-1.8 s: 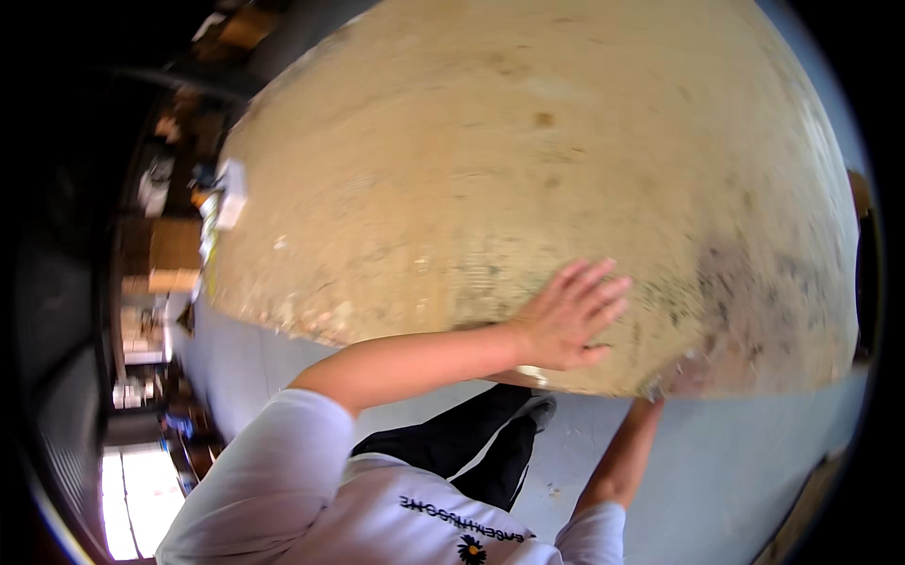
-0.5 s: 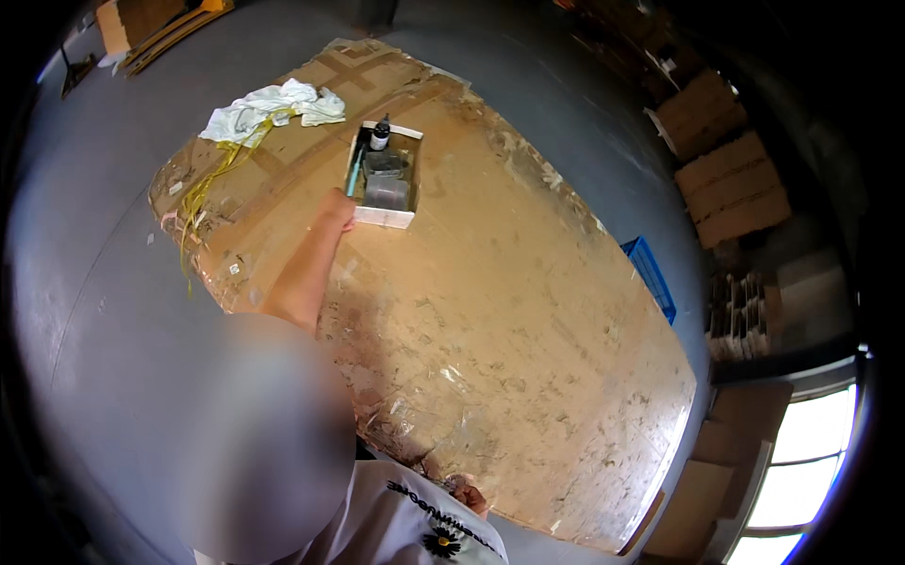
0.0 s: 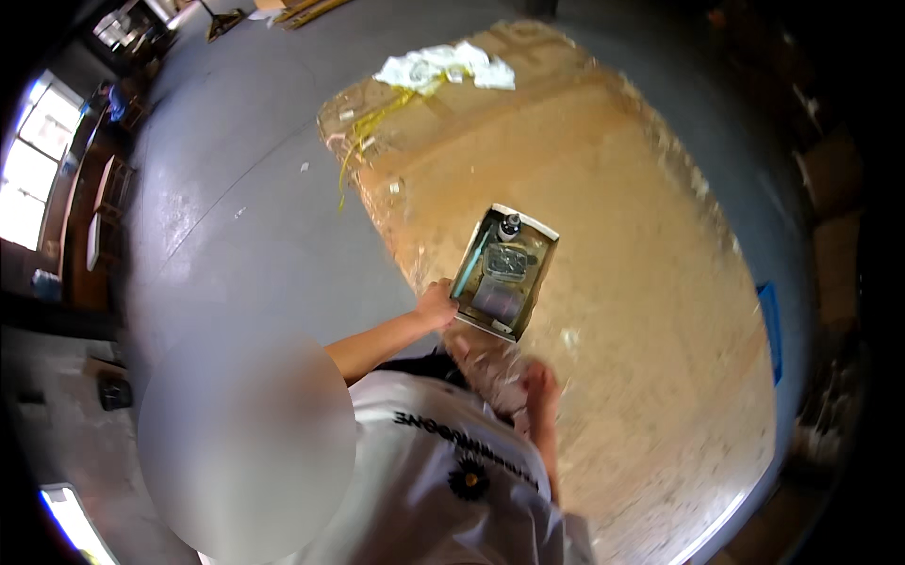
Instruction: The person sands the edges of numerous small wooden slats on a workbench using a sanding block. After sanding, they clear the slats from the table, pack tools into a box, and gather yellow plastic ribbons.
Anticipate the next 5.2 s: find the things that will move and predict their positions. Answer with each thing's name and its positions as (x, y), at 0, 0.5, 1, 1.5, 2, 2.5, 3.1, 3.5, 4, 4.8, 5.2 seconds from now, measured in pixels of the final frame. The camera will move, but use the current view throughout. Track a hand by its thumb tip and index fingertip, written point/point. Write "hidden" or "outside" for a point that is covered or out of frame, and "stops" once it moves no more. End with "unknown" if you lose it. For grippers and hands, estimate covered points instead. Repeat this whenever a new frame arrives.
small open cardboard box: (505, 273) (479, 294) (329, 186) (290, 153) (359, 115) stops
yellow plastic ribbons: (371, 121) (371, 121) (371, 121) (386, 131) (515, 203) (435, 335) (438, 543) outside (521, 561) hidden hidden
small black bottle with white label: (509, 226) (495, 268) (361, 163) (296, 129) (364, 90) stops
translucent plastic container: (498, 299) (486, 336) (355, 226) (306, 175) (372, 132) (365, 122) stops
left hand: (456, 307)/(453, 291) (457, 317)/(451, 314) (327, 233)/(345, 215) (279, 208)/(287, 200) (347, 143)/(350, 144) (410, 358)/(417, 354) (457, 545)/(457, 541) outside (634, 538)/(647, 537) (635, 539)/(652, 530) (619, 537)/(637, 536)
right hand: (534, 365)/(529, 366) (526, 328)/(527, 322) (402, 207)/(407, 214) (400, 126)/(397, 118) (537, 271)/(527, 274) (391, 354)/(378, 355) (442, 548)/(471, 539) outside (525, 564)/(527, 564) (619, 488)/(622, 484) (577, 511)/(580, 509)

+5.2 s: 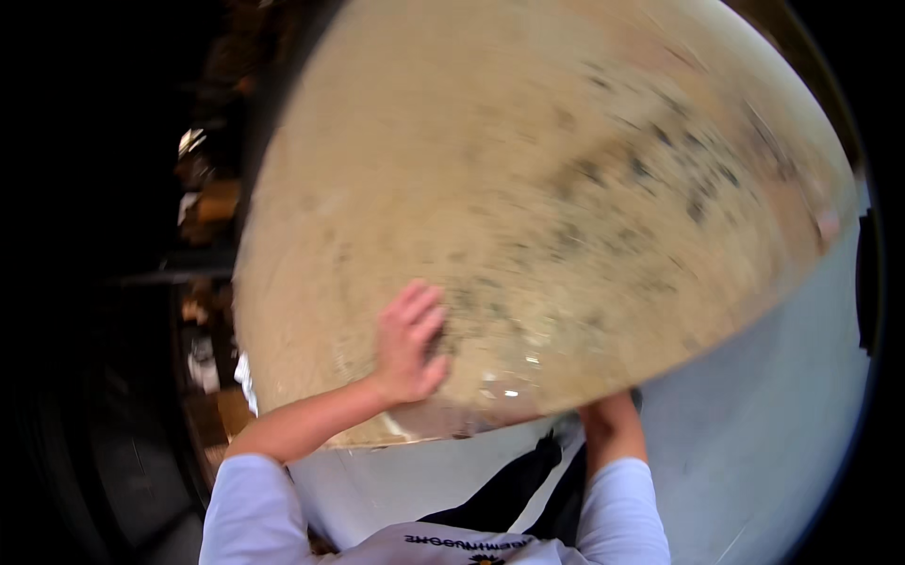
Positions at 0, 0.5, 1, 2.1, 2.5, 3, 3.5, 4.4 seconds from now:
translucent plastic container: (259, 436) (259, 436) (259, 436) (259, 436) (259, 436) (268, 431) (276, 428) (266, 433)
left hand: (452, 355)/(446, 306) (497, 346)/(489, 298) (494, 490)/(476, 454) (261, 484)/(264, 468) (265, 461)/(275, 455) (278, 440)/(287, 440) (286, 440)/(292, 442) (272, 445)/(269, 446)
right hand: (609, 317)/(613, 306) (608, 316)/(612, 303) (616, 472)/(620, 481) (254, 431)/(261, 445) (251, 423)/(259, 432) (251, 427)/(248, 425) (260, 427)/(261, 424) (267, 384)/(263, 377)

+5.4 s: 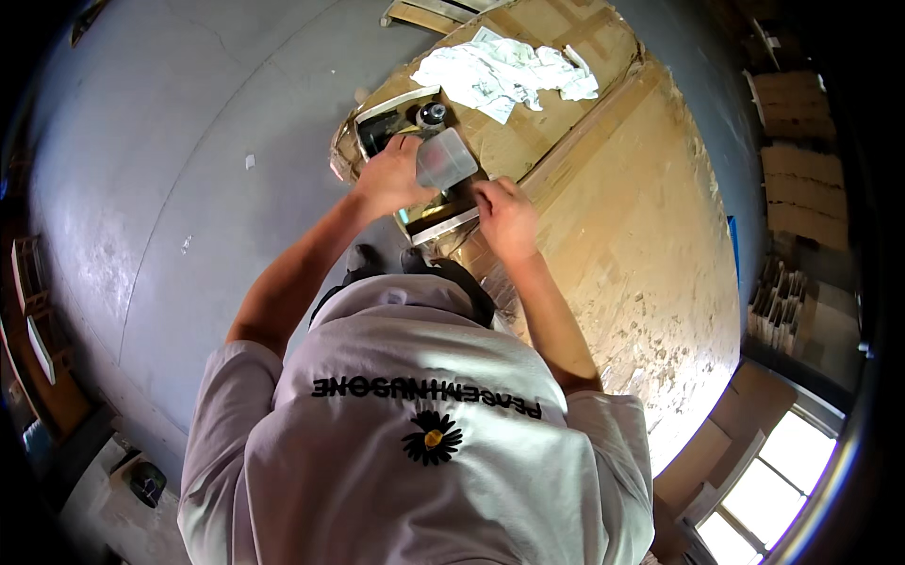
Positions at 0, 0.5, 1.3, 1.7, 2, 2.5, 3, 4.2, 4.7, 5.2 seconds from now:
small open cardboard box: (420, 167) (420, 167) (420, 167) (420, 167) (420, 167) (420, 167) (420, 167) (438, 171) (430, 170) (405, 164)
white cloth rag: (502, 71) (502, 71) (502, 71) (502, 71) (502, 71) (502, 71) (502, 71) (523, 99) (575, 147) (573, 189)
translucent plastic container: (444, 160) (379, 149) (374, 172) (454, 194) (448, 197) (448, 197) (448, 197) (460, 201) (453, 194) (424, 191)
yellow-handled blade: hidden hidden hidden (512, 179) (528, 132) (358, 83) (386, 105) hidden hidden hidden
left hand: (431, 191)/(414, 143) (370, 185)/(354, 137) (373, 208)/(350, 166) (432, 222)/(436, 178) (384, 179)/(371, 149) (374, 150)/(365, 133) (379, 149)/(370, 135) (414, 214)/(411, 204) (389, 217)/(396, 211) (368, 196)/(368, 195)
right hand: (474, 198)/(473, 191) (432, 207)/(430, 208) (446, 197)/(441, 199) (545, 171)/(544, 176) (557, 116)/(553, 118) (354, 70)/(349, 73) (377, 99)/(372, 103) (530, 123)/(547, 118) (542, 197)/(557, 188) (548, 218)/(572, 205)

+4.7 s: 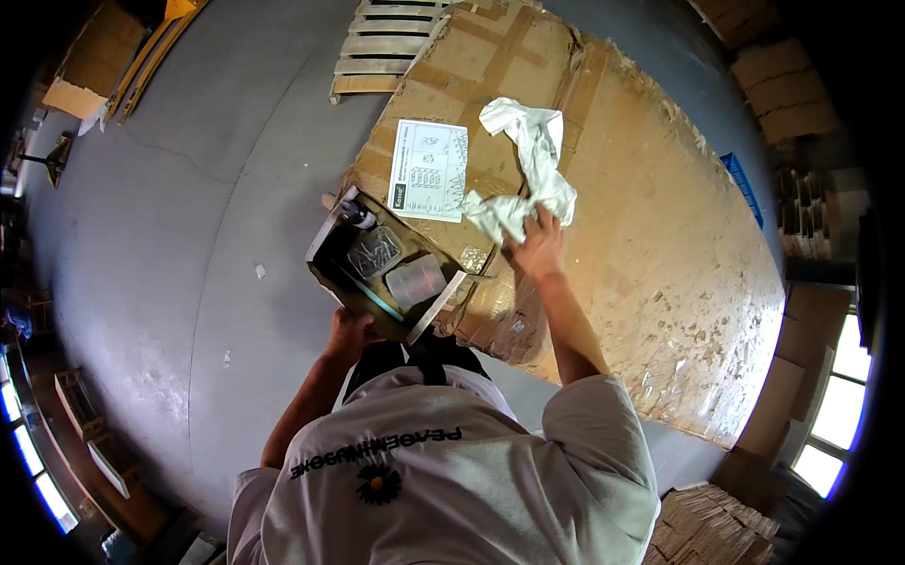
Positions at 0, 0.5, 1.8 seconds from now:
small open cardboard box: (386, 266) (366, 263) (249, 255)
white cloth rag: (529, 177) (546, 217) (423, 277)
small black bottle with white label: (356, 215) hidden (208, 249)
translucent plastic container: (416, 281) (393, 282) (273, 258)
left hand: (370, 316)/(377, 306) (349, 298)/(350, 296) (267, 290)/(270, 282)
right hand: (517, 238)/(529, 222) (533, 254)/(554, 230) (449, 293)/(456, 285)

